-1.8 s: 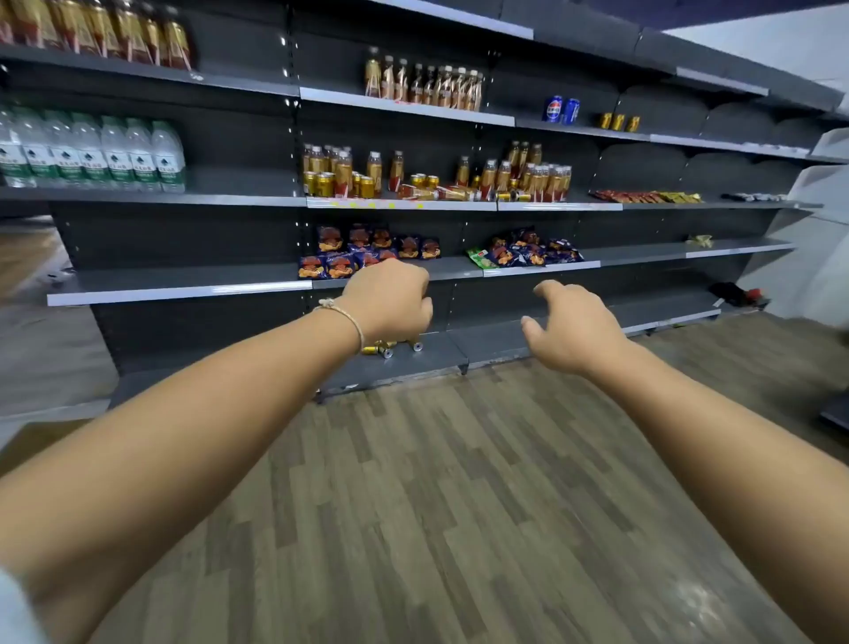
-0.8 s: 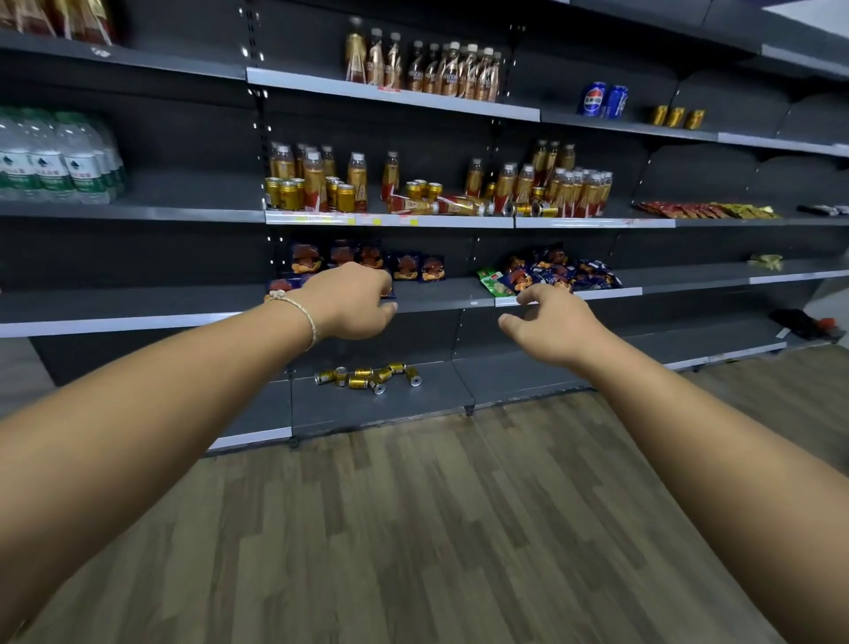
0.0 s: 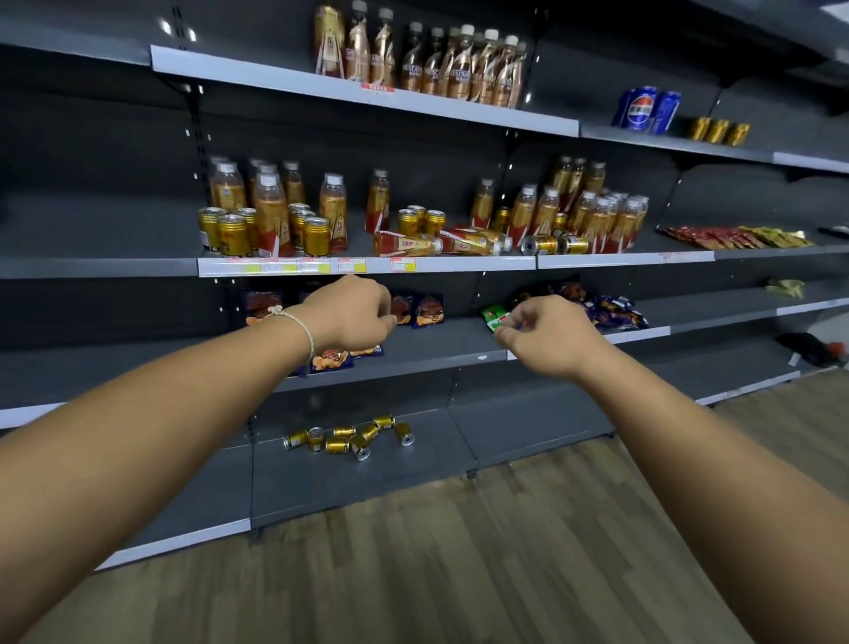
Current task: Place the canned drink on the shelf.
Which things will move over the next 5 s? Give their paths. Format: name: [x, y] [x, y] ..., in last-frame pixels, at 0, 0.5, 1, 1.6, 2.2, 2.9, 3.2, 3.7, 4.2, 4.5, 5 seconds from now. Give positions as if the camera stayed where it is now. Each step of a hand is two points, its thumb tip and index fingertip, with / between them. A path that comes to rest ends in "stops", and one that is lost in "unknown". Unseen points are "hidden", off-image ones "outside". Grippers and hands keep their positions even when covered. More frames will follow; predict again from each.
gold drink can: [316, 236] [316, 236] [316, 236] [316, 236] [320, 236] [364, 205] [418, 197] [501, 201] [556, 215] [592, 220] [604, 226]
left hand: [396, 315]/[386, 323] [405, 259]/[395, 264] [391, 241]/[383, 244] [341, 195]/[340, 202] [309, 205]/[306, 213] [346, 184]/[351, 190] [396, 187]/[406, 194] [483, 192]/[491, 198] [536, 208]/[543, 212] [572, 213]/[576, 217] [579, 243]/[570, 239]
right hand: [495, 329]/[502, 337] [478, 265]/[484, 275] [439, 238]/[444, 242] [384, 201]/[386, 206] [321, 235]/[333, 235] [360, 200]/[366, 196] [412, 192]/[420, 185] [494, 200]/[504, 192] [550, 215]/[558, 204] [587, 219]/[593, 211] [599, 226]/[601, 221]

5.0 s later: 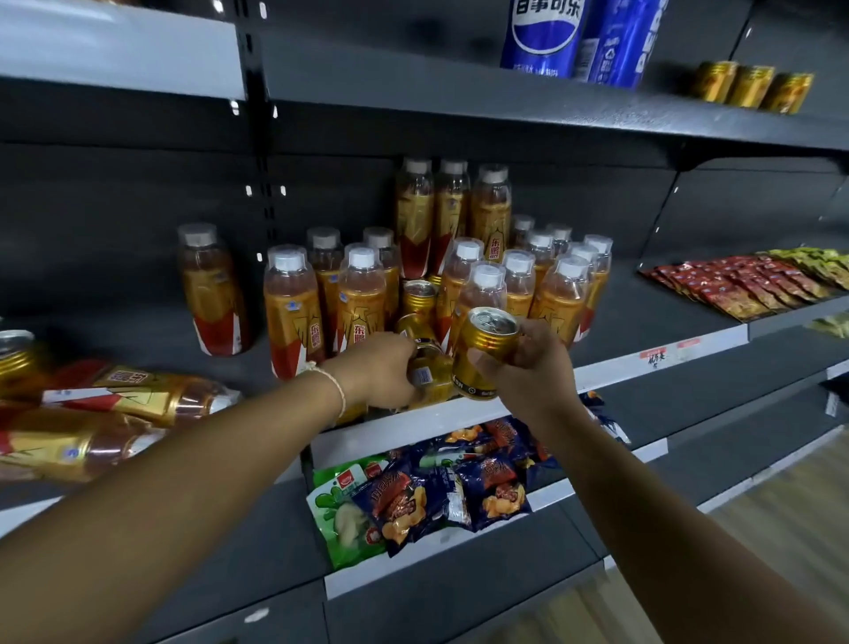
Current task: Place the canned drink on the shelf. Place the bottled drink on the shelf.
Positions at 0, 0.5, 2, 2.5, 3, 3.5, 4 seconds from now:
gold drink can: [484, 352] [461, 358] [412, 374] [412, 374] [412, 374] [412, 374] hidden
gold and red drink bottle: [480, 300] [480, 300] [473, 329] [476, 329] [439, 298] [42, 352] outside
gold drink can: [427, 377] [407, 373] [367, 398] stops
gold drink can: [348, 412] [333, 416] hidden [275, 415] stops
left hand: [427, 392]/[411, 373] [390, 394]/[389, 367] [429, 330]/[439, 313] [433, 336]/[449, 297] [384, 308]/[412, 274] outside/[43, 286] outside
right hand: [470, 353]/[482, 332] [446, 359]/[471, 331] [474, 318]/[510, 297] [460, 340]/[481, 316] [424, 301]/[437, 273] [19, 344]/[35, 299] outside

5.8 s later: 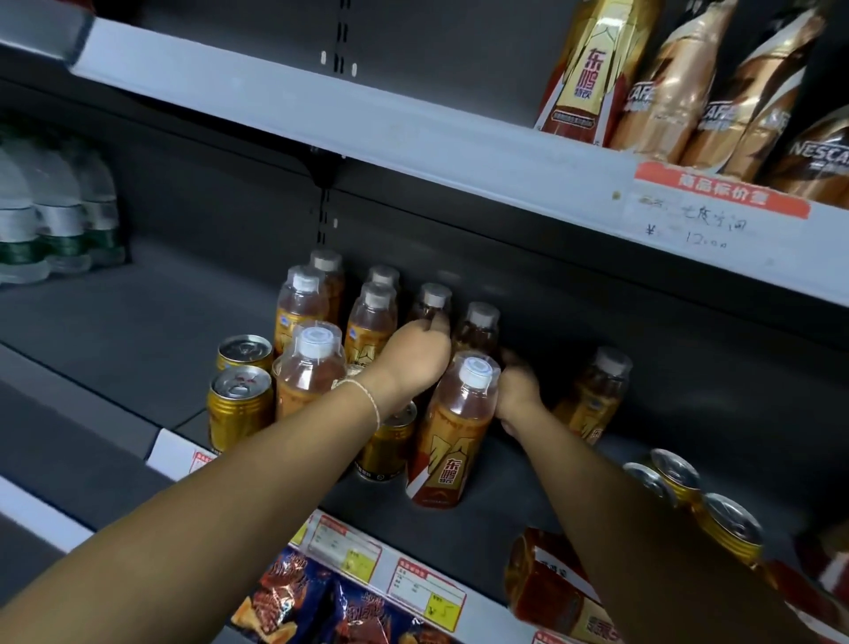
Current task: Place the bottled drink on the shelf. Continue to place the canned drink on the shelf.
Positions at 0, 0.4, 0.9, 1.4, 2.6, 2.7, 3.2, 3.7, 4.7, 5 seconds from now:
gold drink can: [240, 408] [240, 408] [240, 408] [240, 408] [282, 423] [328, 445] outside outside outside outside
left hand: [443, 309]/[448, 345] [444, 328]/[454, 348] [432, 359]/[450, 325] [192, 342]/[215, 322] [230, 360]/[223, 410] [277, 375]/[263, 435] outside outside outside outside
right hand: [468, 368]/[476, 362] [505, 371]/[503, 349] [495, 375]/[490, 354] [299, 412]/[288, 389] [245, 450]/[282, 428] [286, 476]/[333, 444] outside unknown

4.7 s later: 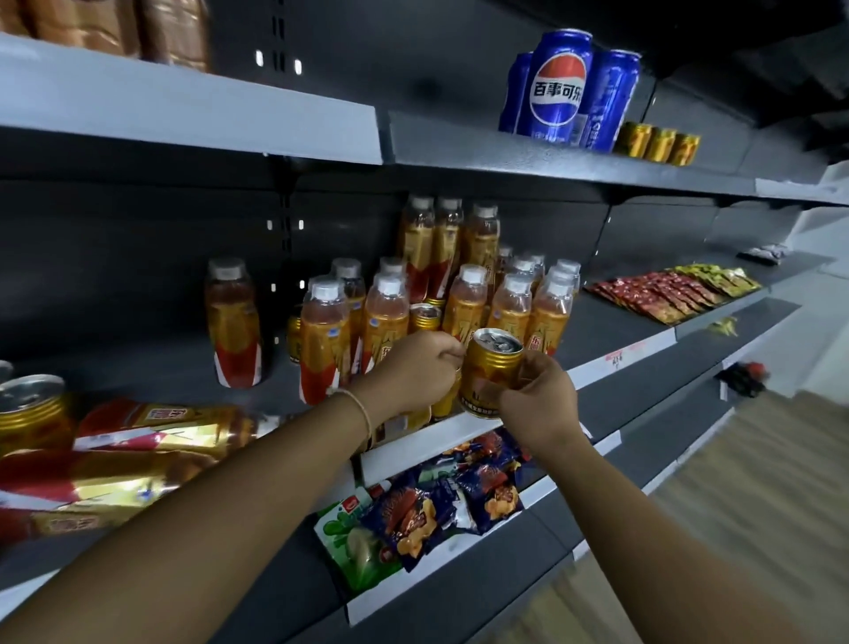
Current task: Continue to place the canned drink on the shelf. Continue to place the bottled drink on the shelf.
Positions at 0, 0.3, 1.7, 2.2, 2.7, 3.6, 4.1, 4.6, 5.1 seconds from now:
gold drink can: [490, 373] [492, 356] [483, 372] [483, 372] [483, 372] [483, 372] hidden hidden hidden
gold and red drink bottle: [511, 311] [511, 311] [494, 332] [498, 337] [523, 315] [231, 407] outside outside hidden
left hand: [440, 363]/[465, 351] [457, 347]/[476, 341] [487, 335]/[488, 320] [487, 344]/[485, 336] [520, 346]/[502, 307] [244, 442]/[224, 399] outside outside unknown
right hand: [472, 384]/[497, 363] [480, 364]/[499, 343] [501, 298]/[512, 295] [506, 313]/[525, 295] [536, 271]/[551, 266] [171, 333]/[182, 327] outside unknown

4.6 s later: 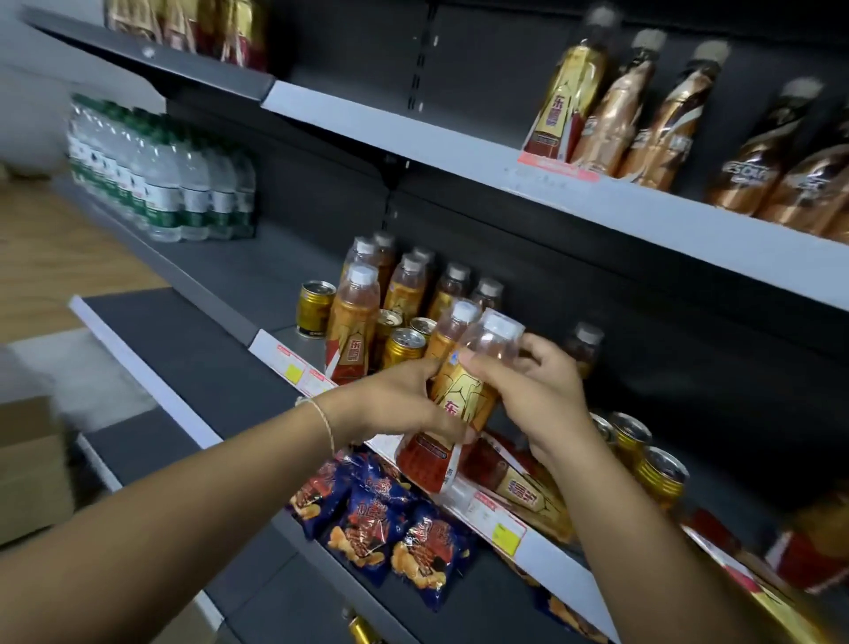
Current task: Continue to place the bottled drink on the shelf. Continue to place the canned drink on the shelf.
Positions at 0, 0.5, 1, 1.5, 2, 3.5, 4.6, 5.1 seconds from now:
gold and red drink bottle: [459, 401] [367, 344] [297, 297] [305, 293] [324, 301] [298, 308] [314, 284] [314, 284]
gold drink can: [316, 308] [316, 308] [316, 308] [316, 308] [316, 308] [319, 309] [295, 296] [490, 457]
left hand: [472, 436]/[469, 394] [371, 377]/[372, 338] [296, 330]/[307, 297] [307, 323]/[301, 291] [322, 322]/[321, 291] [306, 307]/[324, 288] [280, 269]/[295, 266] [498, 458]/[508, 414]
right hand: [459, 362]/[480, 341] [358, 315]/[379, 292] [275, 268]/[310, 253] [297, 271]/[328, 245] [331, 300]/[384, 265] [301, 266]/[312, 250] [328, 291]/[329, 267] [487, 496]/[518, 451]

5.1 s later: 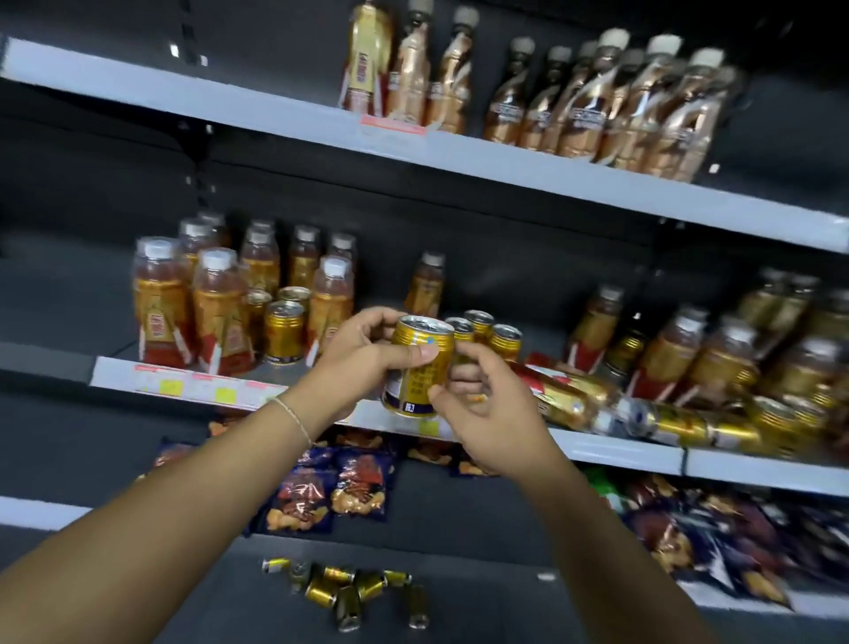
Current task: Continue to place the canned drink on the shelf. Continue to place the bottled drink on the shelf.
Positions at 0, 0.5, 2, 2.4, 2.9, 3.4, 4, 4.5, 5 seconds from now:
gold drink can: [418, 367] [674, 429] outside outside outside outside outside outside hidden
gold and red drink bottle: hidden [799, 375] [799, 375] [799, 375] [799, 375] [799, 375] [804, 370] outside [810, 354]
left hand: [432, 357]/[421, 330] [676, 421]/[657, 393] [847, 401]/outside [844, 418]/[841, 405] [830, 421]/[825, 424] [809, 383]/[809, 368] [784, 380]/[806, 368] [838, 378]/[803, 332] [847, 373]/[799, 343]
right hand: [429, 390]/[440, 350] [634, 448]/[674, 417] [829, 441]/outside [830, 447]/outside [814, 447]/[842, 426] outside [792, 369]/[814, 355] outside [827, 307]/[816, 318]

